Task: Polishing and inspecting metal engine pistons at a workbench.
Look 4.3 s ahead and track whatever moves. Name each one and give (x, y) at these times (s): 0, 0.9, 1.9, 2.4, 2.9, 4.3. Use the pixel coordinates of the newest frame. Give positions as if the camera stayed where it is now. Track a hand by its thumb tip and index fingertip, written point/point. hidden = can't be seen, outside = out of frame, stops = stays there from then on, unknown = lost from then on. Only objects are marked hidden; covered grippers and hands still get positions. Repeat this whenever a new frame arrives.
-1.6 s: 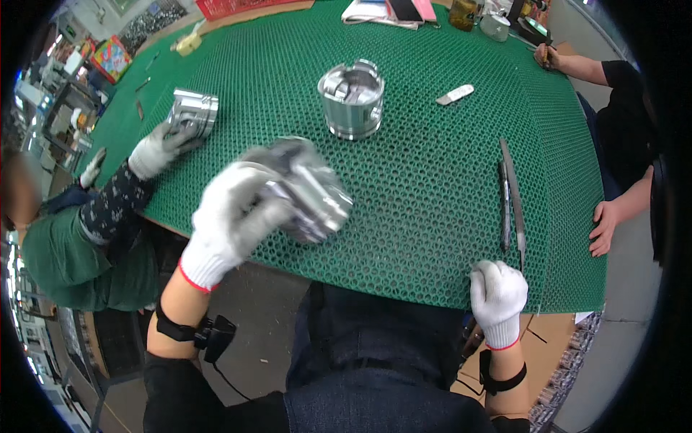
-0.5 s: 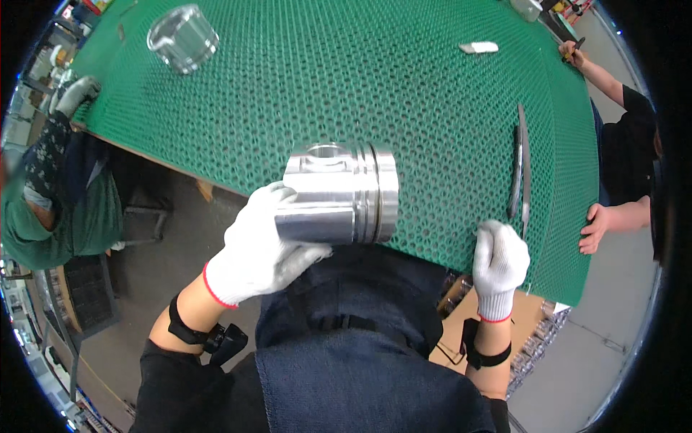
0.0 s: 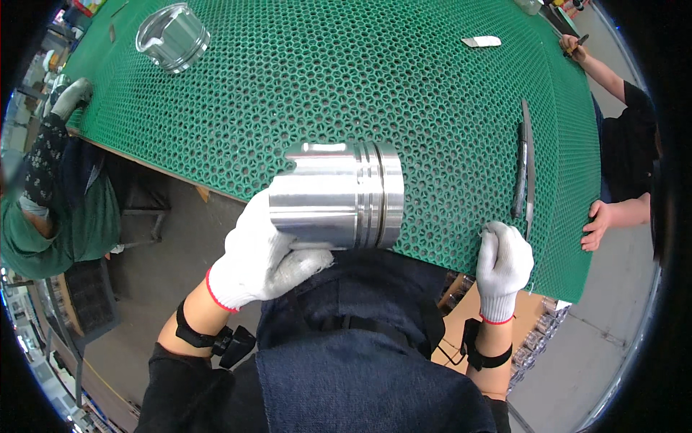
shiny metal piston: (337, 196) (358, 180) (397, 201) (394, 197) (417, 154) (445, 239)
slim metal deburring scraper: hidden hidden (425, 225) (490, 313) hidden (446, 261)
left hand: (327, 262)/(327, 218) (292, 165)/(330, 152) (377, 258)/(394, 241) (359, 259)/(345, 239) (400, 191)/(414, 170) (426, 224)/(467, 197)
right hand: (486, 231)/(489, 227) (480, 226)/(484, 209) (438, 248)/(436, 223) (510, 263)/(484, 244) (483, 200)/(483, 175) (449, 269)/(452, 269)

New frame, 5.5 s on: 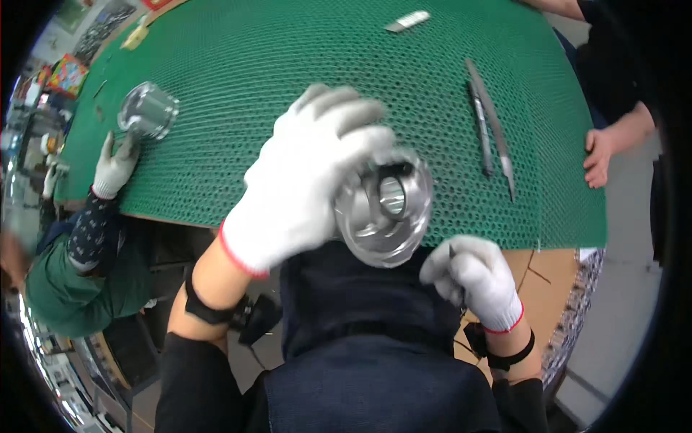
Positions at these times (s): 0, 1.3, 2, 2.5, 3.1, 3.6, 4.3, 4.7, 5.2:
shiny metal piston: (381, 204) (342, 149) (240, 106) hidden hidden hidden (135, 108) (135, 108) hidden
slim metal deburring scraper: (458, 276) (440, 155) (425, 132) stops
bunch of four metal pistons: hidden hidden hidden hidden (498, 399) (493, 400) (482, 369) (542, 337) (537, 102)
left hand: (372, 177)/(392, 127) (331, 135)/(327, 91) (270, 172)/(269, 130) unknown
right hand: (448, 260)/(426, 276) (445, 170)/(431, 139) (459, 381)/(466, 375) (451, 403)/(456, 402) (494, 402)/(503, 407) (488, 397)/(500, 396) (481, 375)/(489, 368) (540, 350)/(554, 332) (547, 110)/(541, 84)

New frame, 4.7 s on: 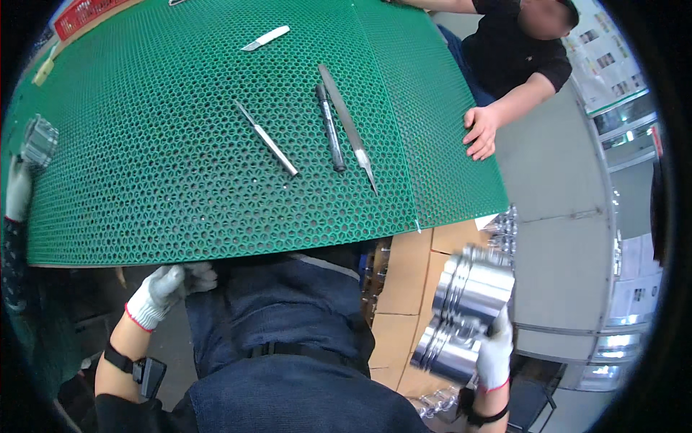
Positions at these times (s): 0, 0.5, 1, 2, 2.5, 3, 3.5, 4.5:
bunch of four metal pistons: (465, 314) (407, 92) stops
bunch of four metal pistons: hidden hidden hidden (424, 391) (450, 388) (441, 392) (423, 367) (155, 111)
left hand: (177, 267)/(205, 262) (142, 299)/(166, 292) (86, 231)/(108, 231) unknown
right hand: (467, 327)/(477, 306) (419, 99)/(414, 76) (499, 336)/(508, 328) (422, 399)/(433, 392) (441, 393)/(456, 388) (436, 397)/(450, 392) (418, 373)/(432, 363) (165, 119)/(147, 107)

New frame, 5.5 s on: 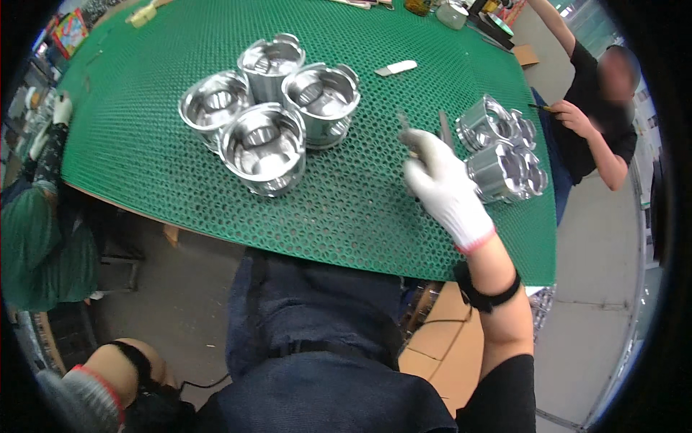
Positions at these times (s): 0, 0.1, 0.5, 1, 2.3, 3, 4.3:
slim metal deburring scraper: (411, 152) (423, 180) (440, 266) (440, 256) (429, 291) (350, 244) (369, 201)
shiny metal piston: (263, 149) (263, 149) (224, 197) (243, 232) (259, 207) (298, 219) (319, 198)
right hand: (413, 160)/(408, 135) (428, 190)/(409, 162) (448, 249)/(427, 236) (448, 242)/(432, 227) (434, 287)/(413, 257) (374, 259)/(362, 238) (398, 223)/(376, 200)

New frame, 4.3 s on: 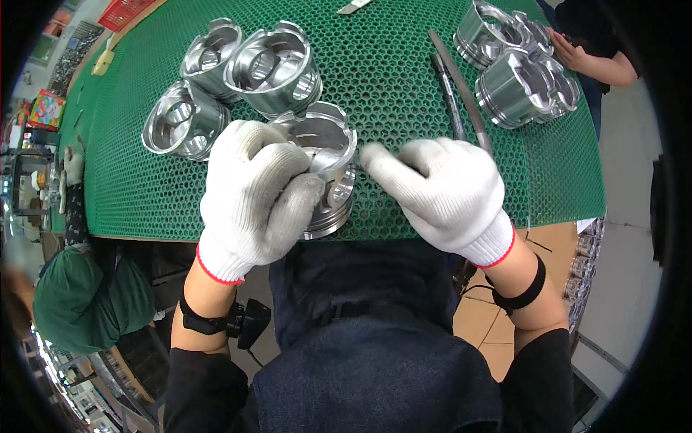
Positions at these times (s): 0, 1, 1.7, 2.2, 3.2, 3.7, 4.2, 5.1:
slim metal deburring scraper: (365, 161) (441, 277) (395, 225) (435, 265) (416, 220) (390, 254) hidden hidden
shiny metal piston: (316, 170) (350, 225) (383, 202) (300, 174) (384, 224) (391, 199) (134, 189) (112, 173)
shiny metal piston: (185, 120) (185, 120) (185, 120) (185, 120) (185, 120) (185, 120) (185, 120) (269, 230)
left hand: (307, 180)/(306, 164) (331, 198)/(348, 149) (358, 174)/(370, 150) (299, 151)/(273, 88) (363, 215)/(388, 174) (362, 180)/(372, 140) (118, 187)/(112, 176) (243, 228)/(242, 203)
right hand: (409, 177)/(373, 158) (441, 257)/(426, 267) (393, 234)/(409, 234) (429, 263)/(432, 254) (413, 232)/(416, 229) (400, 257)/(415, 250) (440, 193)/(443, 189) (443, 186)/(444, 182)

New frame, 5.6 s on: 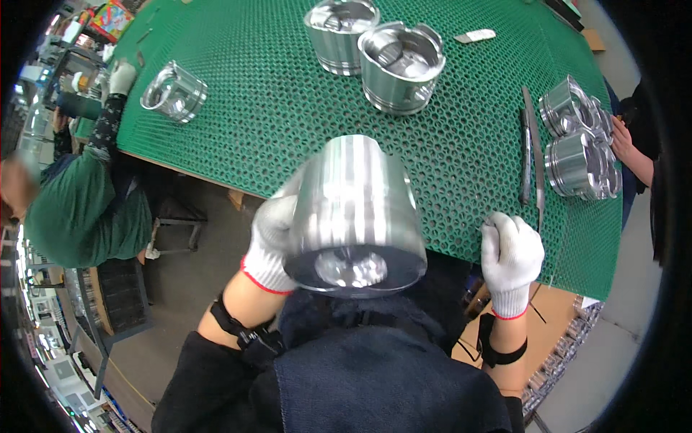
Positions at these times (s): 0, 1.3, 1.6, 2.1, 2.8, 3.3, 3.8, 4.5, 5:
slim metal deburring scraper: hidden (493, 249) (444, 178) (412, 257) (540, 249) (442, 187) (512, 297) (470, 236) (479, 277)
shiny metal piston: (355, 216) (358, 167) (403, 172) (377, 198) (375, 187) (405, 166) (400, 196) (444, 230) (413, 199)
left hand: (320, 204)/(342, 165) (332, 219)/(337, 183) (392, 172)/(402, 149) (377, 265)/(392, 245) (354, 248)/(363, 203) (399, 196)/(406, 183) (324, 178)/(343, 137) (425, 211)/(464, 184) (420, 167)/(435, 127)
right hand: (486, 226)/(492, 219) (489, 255)/(490, 226) (469, 208)/(455, 175) (423, 262)/(404, 255) (545, 245)/(510, 224) (459, 209)/(453, 186) (533, 251)/(508, 239) (466, 247)/(469, 250) (472, 277)/(475, 271)

